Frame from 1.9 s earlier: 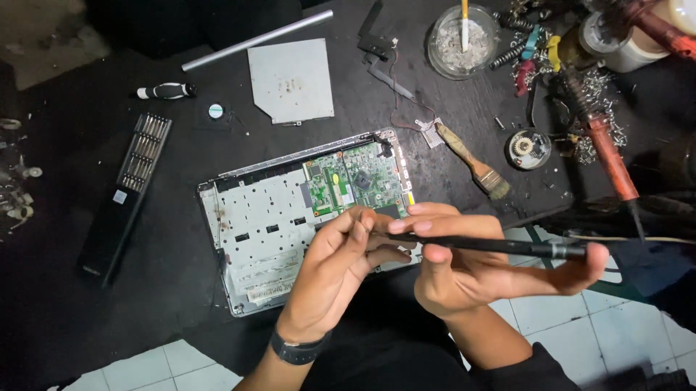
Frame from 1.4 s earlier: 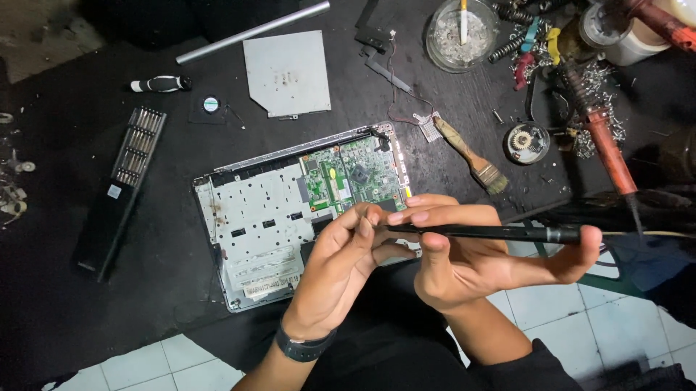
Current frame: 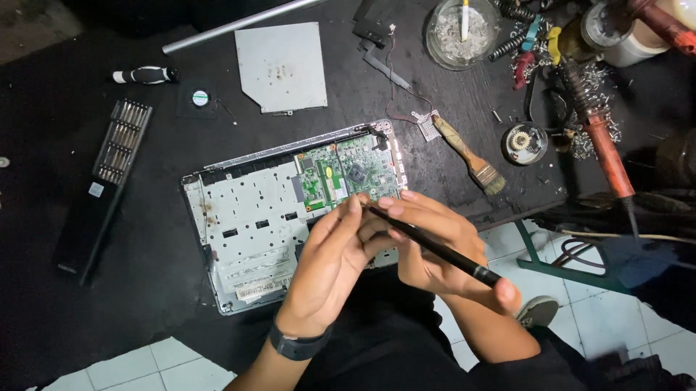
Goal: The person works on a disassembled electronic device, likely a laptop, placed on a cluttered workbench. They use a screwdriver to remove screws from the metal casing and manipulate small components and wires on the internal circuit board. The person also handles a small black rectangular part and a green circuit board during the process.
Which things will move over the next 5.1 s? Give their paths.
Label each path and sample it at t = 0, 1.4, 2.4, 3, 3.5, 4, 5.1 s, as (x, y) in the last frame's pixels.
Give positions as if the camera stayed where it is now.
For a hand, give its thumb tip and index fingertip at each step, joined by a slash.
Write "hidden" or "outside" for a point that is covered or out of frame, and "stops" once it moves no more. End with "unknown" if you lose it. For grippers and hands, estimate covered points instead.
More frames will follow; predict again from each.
black pen-style screwdriver: (437, 248) (417, 114) (401, 119) (403, 120) (448, 94) (393, 110) (397, 112)
left hand: (356, 205)/(378, 208) (406, 216)/(400, 171) (405, 216)/(397, 175) (403, 217)/(397, 174) (400, 210)/(403, 183) (341, 142)/(343, 132) (364, 129)/(364, 129)
right hand: (406, 221)/(401, 215) (398, 121)/(441, 95) (391, 126)/(415, 102) (394, 123)/(417, 99) (442, 114)/(479, 94) (376, 136)/(376, 131) (376, 135)/(376, 131)

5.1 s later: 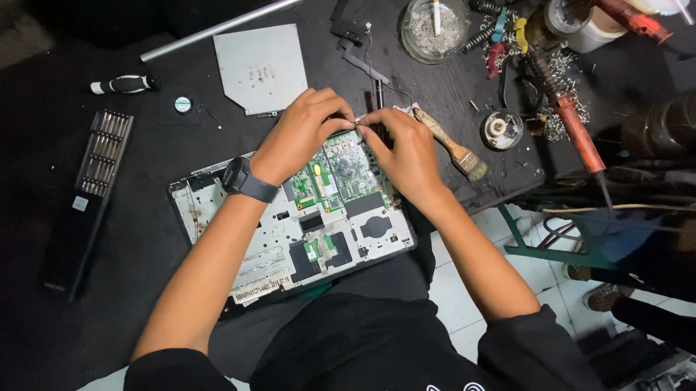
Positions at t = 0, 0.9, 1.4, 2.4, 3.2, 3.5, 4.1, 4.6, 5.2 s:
black pen-style screwdriver: (381, 104) (377, 107) (371, 108) (382, 111) (378, 116) (377, 117) (400, 110) (405, 111) (422, 123)
left hand: (350, 122)/(350, 123) (346, 124)/(341, 127) (342, 121)/(344, 124) (350, 120)/(352, 120) (330, 127)/(354, 110) (325, 133)/(349, 123) (315, 135)/(350, 125) (321, 132)/(351, 127) (333, 137)/(357, 119)
right hand: (362, 128)/(362, 123) (364, 131)/(359, 127) (360, 131)/(363, 130) (365, 136)/(363, 122) (369, 143)/(363, 129) (369, 145)/(363, 129) (383, 132)/(377, 122) (388, 135)/(381, 125) (408, 142)/(397, 137)

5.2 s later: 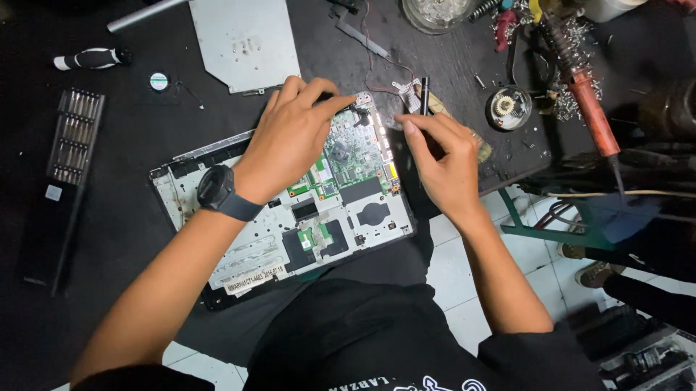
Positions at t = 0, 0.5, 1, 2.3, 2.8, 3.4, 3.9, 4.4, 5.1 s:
black pen-style screwdriver: (424, 103) (386, 78) (372, 82) (425, 98) (451, 116) (447, 114) (448, 114) (447, 115) (430, 149)
left hand: (326, 119)/(352, 98) (316, 119)/(344, 99) (318, 115)/(342, 100) (312, 136)/(347, 106) (311, 146)/(347, 103) (302, 130)/(346, 104) (314, 119)/(351, 101) (310, 184)/(302, 182) (275, 244)/(265, 207)
right hand: (408, 125)/(396, 120) (362, 111)/(364, 93) (357, 113)/(354, 108) (403, 120)/(394, 107) (435, 132)/(420, 126) (430, 130)/(417, 124) (433, 129)/(418, 124) (429, 140)/(418, 125) (418, 140)/(413, 125)

